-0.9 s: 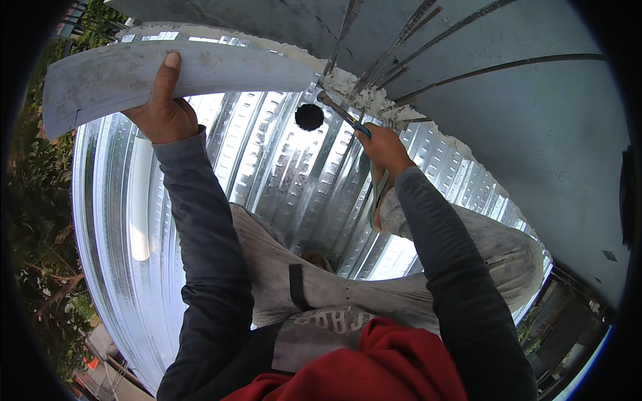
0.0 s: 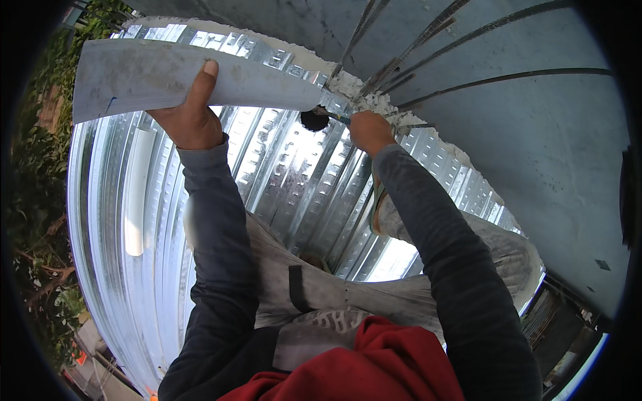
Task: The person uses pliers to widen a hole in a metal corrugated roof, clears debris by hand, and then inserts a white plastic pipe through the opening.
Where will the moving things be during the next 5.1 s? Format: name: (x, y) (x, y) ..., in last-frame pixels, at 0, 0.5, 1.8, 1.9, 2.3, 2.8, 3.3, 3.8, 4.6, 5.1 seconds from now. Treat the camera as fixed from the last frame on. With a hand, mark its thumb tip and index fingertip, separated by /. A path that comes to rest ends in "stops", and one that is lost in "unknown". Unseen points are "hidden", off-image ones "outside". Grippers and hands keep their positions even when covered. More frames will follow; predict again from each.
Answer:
long white PVC pipe with printed lettering: (206, 78) (225, 95) (267, 56) (310, 51) (377, 102) (365, 138) (363, 135) (373, 126) (372, 132) (377, 138)
blue-handled pliers: (341, 118) (395, 148) (397, 154) stops
left hand: (212, 66)/(161, 58) (258, 100)/(219, 75) (307, 88)/(289, 43) (333, 79)/(318, 37) (389, 134)/(384, 71) (345, 140)/(324, 129) (323, 111)/(340, 124) (326, 114)/(344, 125) (330, 126)/(354, 132) (330, 127)/(356, 131)
right hand: (356, 128)/(358, 129) (395, 161)/(406, 158) (300, 123)/(313, 88) (308, 121)/(314, 85) (429, 101)/(415, 92) (417, 230)/(417, 161) (418, 183)/(386, 108) (453, 160)/(402, 76) (479, 210)/(430, 129) (469, 214)/(434, 141)

